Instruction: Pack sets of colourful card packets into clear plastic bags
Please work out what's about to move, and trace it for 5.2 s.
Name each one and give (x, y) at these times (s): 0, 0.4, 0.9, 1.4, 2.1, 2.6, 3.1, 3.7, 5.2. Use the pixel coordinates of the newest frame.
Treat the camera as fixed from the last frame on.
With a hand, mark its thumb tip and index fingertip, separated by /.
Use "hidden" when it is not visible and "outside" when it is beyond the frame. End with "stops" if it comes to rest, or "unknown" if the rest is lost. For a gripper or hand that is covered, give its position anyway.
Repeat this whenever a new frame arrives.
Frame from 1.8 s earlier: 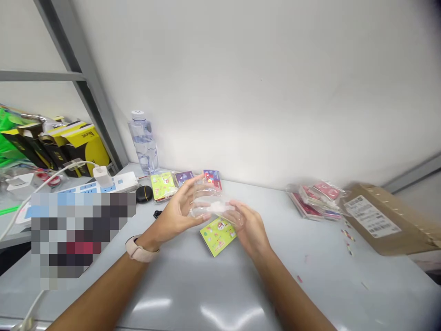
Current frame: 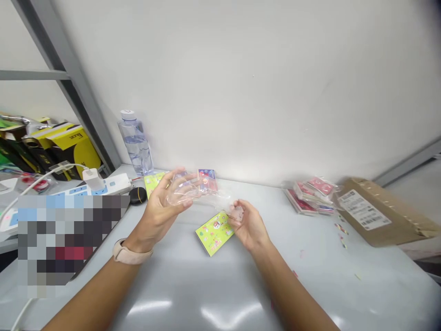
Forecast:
clear plastic bag: (201, 195) (199, 193) (201, 193) (211, 201) (214, 208) (212, 208) (207, 210) (206, 208) (204, 215)
left hand: (192, 199)/(185, 170) (192, 199)/(186, 172) (192, 196)/(182, 166) (206, 212)/(193, 173) (201, 222)/(206, 196) (206, 225)/(206, 200) (207, 223)/(205, 202) (211, 226)/(205, 190) unknown
right hand: (235, 198)/(238, 205) (240, 188)/(240, 217) (230, 197)/(240, 218) (233, 196)/(250, 216) (232, 197)/(251, 217) (246, 161)/(251, 190) (241, 163)/(228, 186) (214, 220)/(214, 205) (222, 208)/(222, 209)

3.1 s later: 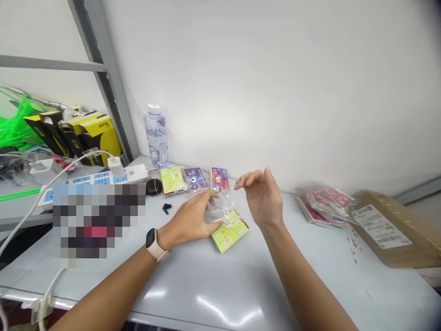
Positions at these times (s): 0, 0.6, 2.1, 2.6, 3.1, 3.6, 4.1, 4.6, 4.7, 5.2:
clear plastic bag: (222, 208) (221, 206) (219, 212) (220, 213) (220, 211) (224, 192) (214, 203) (209, 203) (209, 204) (215, 208)
lime green card packet: (229, 232) (229, 232) (229, 232) (229, 232) (229, 232) (236, 229) (241, 228) (237, 199) (236, 198) (223, 207)
left hand: (221, 220)/(220, 200) (225, 224)/(221, 188) unknown
right hand: (267, 166)/(250, 187) (230, 218)/(228, 204) (238, 208)/(236, 208) (237, 210)/(234, 208) (239, 207)/(235, 208) (245, 211)/(248, 215) (246, 222)/(255, 222) (248, 194)/(254, 201) (245, 192)/(251, 199) (229, 202)/(232, 203)

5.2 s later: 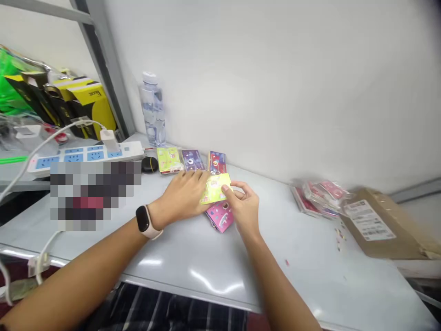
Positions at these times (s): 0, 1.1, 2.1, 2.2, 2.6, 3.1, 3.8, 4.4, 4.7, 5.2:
clear plastic bag: (209, 190) (200, 185) (203, 186) (204, 184) (206, 187) (206, 190) (209, 189) (206, 186) (205, 185) (204, 183)
lime green card packet: (216, 188) (201, 186) (203, 185) (204, 185) (205, 188) (205, 191) (204, 189) (201, 187) stops
pink card packet: (221, 217) (233, 212) (226, 190) (228, 190) (233, 193) (225, 191) (213, 197) hidden hidden hidden
blue and red card packet: hidden (219, 221) (219, 221) (219, 221) (219, 221) (219, 221) (219, 221) (224, 211) (228, 207) (233, 182)
left hand: (213, 201)/(210, 178) (203, 194)/(201, 179) (210, 194)/(202, 178) (210, 194)/(201, 176) (210, 198)/(205, 178) (211, 201)/(208, 180) (212, 197)/(208, 179) (208, 195)/(204, 175) (206, 193)/(203, 175) (207, 191)/(202, 175)
right hand: (223, 184)/(226, 186) (237, 201)/(245, 204) (233, 186)/(238, 182) (235, 185)/(240, 182) (242, 183)/(241, 180) (232, 184)/(231, 184) (217, 194)/(211, 197) (225, 207)/(233, 201) (232, 200)/(246, 199) (243, 183)/(254, 183)

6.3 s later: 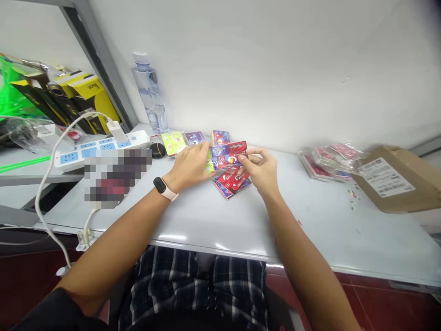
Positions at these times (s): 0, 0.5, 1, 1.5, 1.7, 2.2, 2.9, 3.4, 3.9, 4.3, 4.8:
blue and red card packet: (229, 155) (221, 160) hidden hidden hidden hidden hidden hidden hidden hidden hidden
red card packet: (232, 180) (232, 180) (232, 180) (234, 175) (244, 163) (237, 154) (229, 159) (222, 163) stops
right hand: (237, 155)/(247, 155) (226, 160)/(231, 162) (238, 160)/(241, 163) (241, 165)/(246, 166) (254, 152)/(261, 155) (250, 147)/(257, 151) (237, 151)/(243, 154) (224, 160)/(219, 161) (222, 163)/(220, 171) (221, 166)/(216, 170) (217, 169)/(215, 174)

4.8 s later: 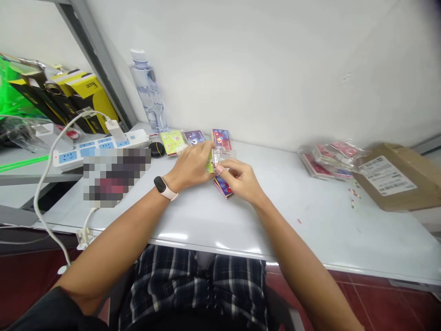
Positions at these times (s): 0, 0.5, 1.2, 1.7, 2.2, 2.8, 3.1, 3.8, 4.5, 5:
clear plastic bag: (215, 160) (213, 159) (213, 159) (213, 159) (214, 157) (214, 159) (217, 164) (217, 162) (215, 170) (219, 170)
blue and red card packet: (224, 186) (224, 186) (233, 180) (238, 174) (245, 149) (227, 157) (221, 163) (220, 163) hidden hidden
left hand: (217, 168)/(216, 150) (218, 171)/(213, 152) (218, 172)/(215, 150) (214, 166)/(214, 146) (217, 165)/(214, 141) (224, 170)/(216, 142) (218, 170)/(220, 148) (215, 170)/(220, 147) (223, 177)/(230, 153) (226, 181)/(232, 153)
right hand: (216, 167)/(214, 173) (246, 159)/(246, 165) (239, 174)/(246, 175) (245, 166)/(252, 167) (256, 145)/(264, 150) (233, 155)/(240, 157) (220, 165)/(216, 164) (223, 167)/(221, 178) (218, 166)/(219, 174) (220, 167)/(223, 173)

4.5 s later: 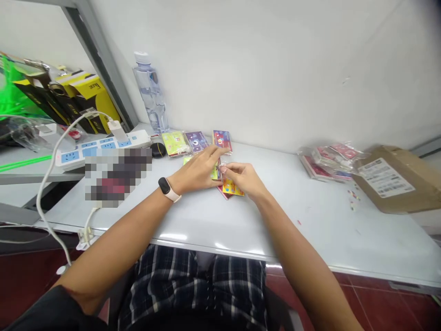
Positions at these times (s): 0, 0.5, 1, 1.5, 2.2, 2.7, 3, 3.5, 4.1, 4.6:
clear plastic bag: (216, 171) (220, 171) (213, 164) (216, 160) (220, 158) (221, 157) (223, 155) (219, 157) (223, 156) (223, 157)
lime green card packet: (214, 172) (216, 171) (212, 162) (216, 156) (220, 155) (222, 153) (223, 152) (219, 155) (223, 153) (224, 154)
left hand: (224, 178)/(231, 154) (227, 182)/(233, 154) (203, 132)/(207, 134) (202, 132)/(214, 138) (209, 143)/(216, 143) (208, 142)/(213, 140) (207, 138)/(220, 151) (208, 140)/(221, 157) (208, 143)/(220, 151) (211, 149)/(223, 153)
right hand: (219, 167)/(220, 175) (221, 168)/(224, 174) (230, 162)/(233, 168) (234, 163)/(235, 166) (236, 157)/(235, 164) (237, 160)/(236, 162) (239, 158)/(239, 160) (234, 159)/(235, 168) (239, 159)/(239, 163) (239, 158)/(243, 164)

